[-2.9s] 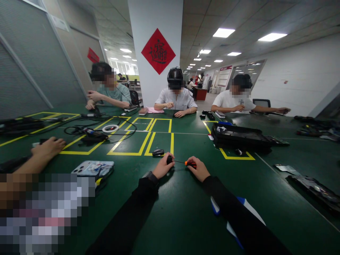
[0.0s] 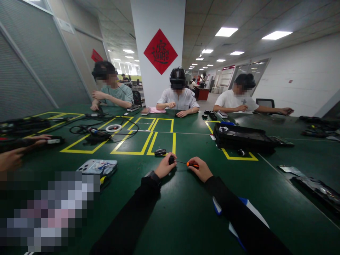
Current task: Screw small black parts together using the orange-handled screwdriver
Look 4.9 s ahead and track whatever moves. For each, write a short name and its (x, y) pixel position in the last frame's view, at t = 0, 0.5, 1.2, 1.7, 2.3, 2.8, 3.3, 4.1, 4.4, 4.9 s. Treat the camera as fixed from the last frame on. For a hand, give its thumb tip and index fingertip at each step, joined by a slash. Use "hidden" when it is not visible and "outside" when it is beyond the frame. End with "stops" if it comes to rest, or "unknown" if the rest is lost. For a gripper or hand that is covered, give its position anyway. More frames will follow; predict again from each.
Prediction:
small black mouse-like part: (172, 161) (172, 161) (172, 161) (172, 161) (171, 162) (173, 163) (172, 166) (202, 151) (239, 161) (265, 162)
left hand: (176, 163)/(177, 159) (175, 163)/(177, 159) (176, 163)/(177, 159) (176, 163)/(177, 158) (177, 163)/(176, 159) (178, 166)/(177, 160) (176, 157)/(176, 155) (176, 157)/(175, 156) (180, 166)/(178, 165) (180, 165)/(178, 166)
right hand: (190, 167)/(189, 163) (189, 166)/(188, 165) (190, 166)/(189, 164) (191, 165)/(189, 163) (191, 166)/(189, 164) (192, 165)/(193, 164) (188, 166)/(188, 161) (203, 152)/(202, 149) (236, 163)/(239, 157) (260, 164)/(270, 162)

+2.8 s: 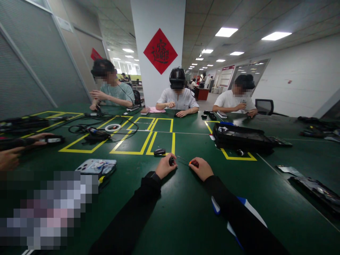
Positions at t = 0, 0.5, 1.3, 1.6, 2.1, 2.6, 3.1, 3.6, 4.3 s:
small black mouse-like part: (172, 162) (171, 165) (201, 151) (238, 161) (263, 162) (258, 161) stops
left hand: (177, 166)/(177, 159) (175, 157)/(175, 155) (175, 157)/(174, 156) (179, 166)/(177, 165) (179, 165)/(177, 166) (179, 165)/(177, 165) (185, 164)/(184, 161) (192, 169)/(191, 166) (160, 152)/(152, 144)
right hand: (191, 165)/(192, 164) (187, 166)/(187, 161) (202, 152)/(201, 149) (234, 163)/(238, 157) (259, 164)/(268, 162) (262, 161)/(263, 162) (228, 158)/(225, 156) (192, 170)/(191, 170) (261, 157)/(260, 156)

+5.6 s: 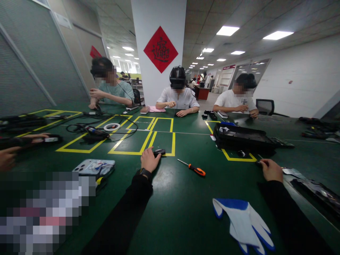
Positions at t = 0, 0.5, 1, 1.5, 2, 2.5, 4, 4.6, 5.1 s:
small black mouse-like part: (159, 152) (159, 152) (159, 152) (159, 152) (159, 152) (159, 152) (167, 159) (171, 163) (171, 163)
left hand: (159, 154)/(153, 147) (159, 154)/(153, 148) (159, 154)/(153, 148) (159, 154)/(154, 149) (159, 154)/(154, 150) (160, 154)/(154, 150) (164, 161)/(164, 156) (169, 164)/(170, 159) (169, 164)/(170, 158)
right hand: (262, 162)/(262, 161) (261, 163)/(261, 162) (261, 163)/(260, 162) (261, 163)/(259, 161) (261, 161)/(262, 160) (257, 163)/(260, 160) (241, 163)/(241, 164) (266, 161)/(267, 157) (265, 162)/(261, 156)

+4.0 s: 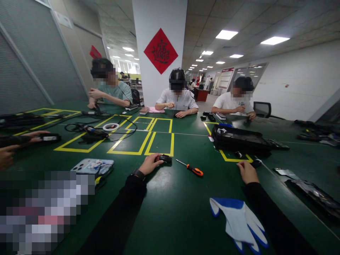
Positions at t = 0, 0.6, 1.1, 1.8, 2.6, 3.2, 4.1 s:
small black mouse-like part: (165, 159) (170, 163) (170, 163) (170, 163) (170, 163) (170, 164) (174, 164)
left hand: (163, 161)/(163, 156) (168, 165)/(169, 159) (168, 164)/(169, 159) (168, 164)/(169, 159) (168, 164)/(169, 159) (168, 163)/(169, 159) (172, 164)/(173, 160)
right hand: (238, 164)/(238, 165) (262, 162)/(263, 158) (261, 163)/(257, 157) (264, 165)/(256, 160) (258, 163)/(261, 161) (240, 156)/(239, 155) (187, 165)/(188, 164)

